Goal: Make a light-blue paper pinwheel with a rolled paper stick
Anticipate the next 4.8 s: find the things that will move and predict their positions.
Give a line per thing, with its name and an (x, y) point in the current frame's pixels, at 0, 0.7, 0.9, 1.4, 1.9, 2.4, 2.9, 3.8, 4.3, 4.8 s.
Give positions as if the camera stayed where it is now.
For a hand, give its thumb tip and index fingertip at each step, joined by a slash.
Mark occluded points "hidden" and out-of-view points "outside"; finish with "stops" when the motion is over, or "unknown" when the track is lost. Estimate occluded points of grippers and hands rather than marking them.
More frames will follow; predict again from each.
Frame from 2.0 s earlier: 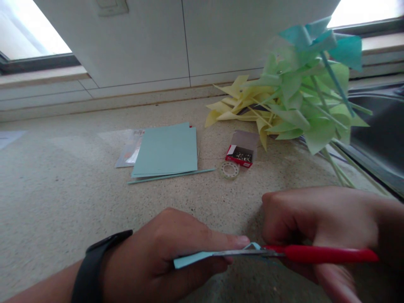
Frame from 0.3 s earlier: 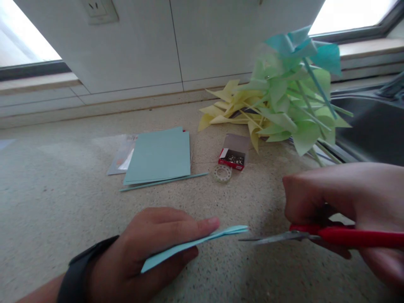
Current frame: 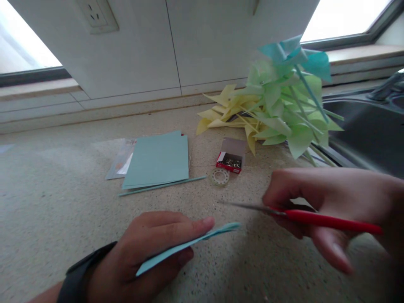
red-handled scissors: (295, 216) (247, 182) (249, 185) (254, 183) (294, 188) (285, 190) (261, 183) (291, 203) (289, 215) (281, 239)
folded light-blue paper sheet: (187, 244) (181, 219) (177, 216) (167, 240) (177, 227) (167, 214) (169, 214) (169, 224) (179, 228) (192, 255)
left hand: (190, 254)/(218, 221) (187, 236)/(201, 193) (183, 240)/(204, 208) (176, 257)/(197, 250) (179, 236)/(201, 191) (174, 230)/(196, 196) (174, 234)/(193, 192) (171, 242)/(195, 201) (177, 247)/(204, 214) (187, 266)/(200, 248)
right hand: (321, 276)/(312, 230) (199, 209)/(220, 201) (196, 205)/(219, 204) (190, 212)/(206, 193) (233, 214)/(224, 202) (242, 226)/(228, 215) (252, 226)/(225, 217) (326, 261)/(297, 237) (321, 274)/(293, 244) outside/(308, 264)

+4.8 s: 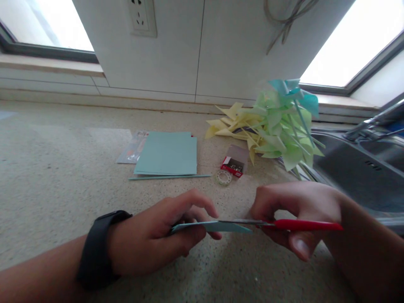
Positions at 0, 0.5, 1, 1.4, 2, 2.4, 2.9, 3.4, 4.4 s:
red-handled scissors: (278, 225) (292, 195) (255, 169) (257, 168) (257, 172) (253, 179) (249, 181) (250, 181) (251, 194)
folded light-blue paper sheet: (211, 226) (203, 207) (206, 193) (201, 193) (203, 197) (200, 194) stops
left hand: (208, 232)/(217, 223) (201, 216)/(217, 209) (204, 205)/(219, 195) (206, 207)/(220, 188) (208, 218)/(225, 206) (206, 206)/(219, 184) (208, 206)/(225, 194) (206, 213)/(228, 188) (200, 200)/(208, 189)
right hand: (322, 281)/(294, 247) (312, 224)/(284, 218) (244, 208)/(232, 179) (254, 229)/(231, 180) (217, 190)/(233, 192) (217, 186)/(225, 189) (215, 191)/(228, 197) (217, 204)/(222, 201) (248, 218)/(226, 213)

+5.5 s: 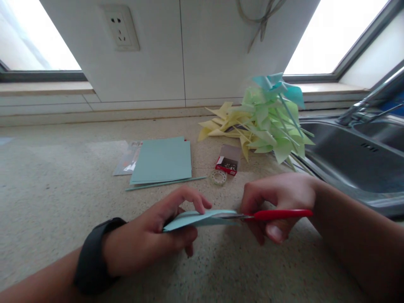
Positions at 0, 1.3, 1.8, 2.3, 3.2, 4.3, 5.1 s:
red-handled scissors: (258, 216) (255, 217) (251, 218) (256, 218) (252, 223) stops
folded light-blue paper sheet: (202, 219) (197, 214) (199, 216) (200, 216) (207, 223) (208, 221) (208, 226)
left hand: (199, 233)/(204, 215) (196, 221)/(219, 207) (197, 220)/(221, 209) (196, 220)/(221, 211) (199, 228)/(225, 219) (198, 228)/(224, 208) (199, 230)/(224, 224)
right hand: (272, 248)/(269, 248) (280, 250)/(276, 245) (276, 257)/(267, 246) (281, 253)/(271, 244) (280, 265)/(261, 247) (294, 279)/(254, 249) (278, 262)/(260, 250)

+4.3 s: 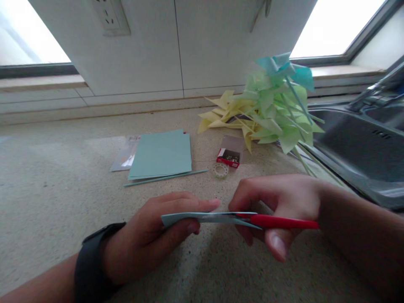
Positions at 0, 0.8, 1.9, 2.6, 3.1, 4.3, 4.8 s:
red-handled scissors: (254, 220) (256, 219) (250, 214) (250, 214) (251, 215) (249, 215) (246, 208)
folded light-blue paper sheet: (208, 218) (209, 223) (209, 219) (209, 218) (210, 220) (208, 218) (201, 199)
left hand: (197, 225)/(226, 204) (199, 226)/(227, 220) (200, 224)/(225, 216) (200, 225)/(225, 210) (199, 226)/(226, 213) (200, 225)/(227, 210) (195, 209)/(213, 184)
right hand: (310, 284)/(259, 244) (289, 263)/(265, 245) (268, 248)/(272, 237) (271, 243)/(275, 240) (275, 249)/(279, 238) (275, 256)/(276, 241) (265, 248)/(261, 230)

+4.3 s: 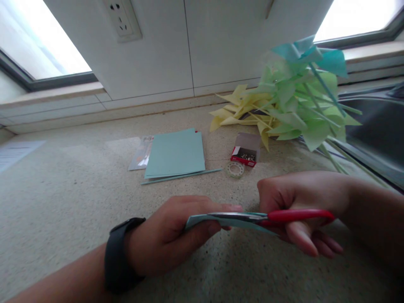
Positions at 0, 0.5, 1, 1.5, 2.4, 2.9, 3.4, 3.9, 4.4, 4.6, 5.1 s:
red-handled scissors: (270, 218) (267, 211) (249, 175) (242, 182) (235, 194) (296, 280) (296, 280) (296, 280) (257, 225) (249, 214) (237, 195)
folded light-blue paper sheet: (227, 221) (218, 200) (194, 185) (189, 223) hidden hidden hidden hidden hidden hidden hidden
left hand: (218, 227)/(247, 213) (213, 211)/(231, 185) (213, 214)/(201, 158) outside/(187, 187) unknown
right hand: (308, 268)/(305, 249) (295, 258)/(285, 235) (248, 194)/(261, 192) (254, 190)/(248, 178) (247, 203)/(244, 189) outside/(237, 248) unknown

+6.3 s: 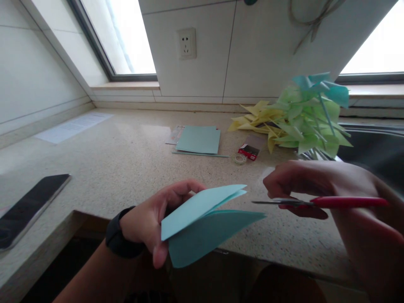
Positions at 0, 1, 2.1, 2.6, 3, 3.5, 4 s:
red-handled scissors: (318, 203) (276, 222) (264, 211) (264, 212) (264, 210) (263, 213) (261, 211)
folded light-blue paper sheet: (203, 223) (223, 236) (216, 216) (220, 216) stops
left hand: (151, 299)/(207, 196) (183, 293)/(225, 219) (203, 212)/(205, 230) (203, 216)/(212, 227) (205, 215)/(210, 233) (206, 217)/(206, 238) (206, 218)/(215, 231)
right hand: (403, 247)/(301, 214) (352, 299)/(278, 227) (303, 240)/(269, 222) (307, 234)/(269, 225) (294, 249)/(269, 223) (297, 258)/(269, 224) (286, 251)/(269, 223)

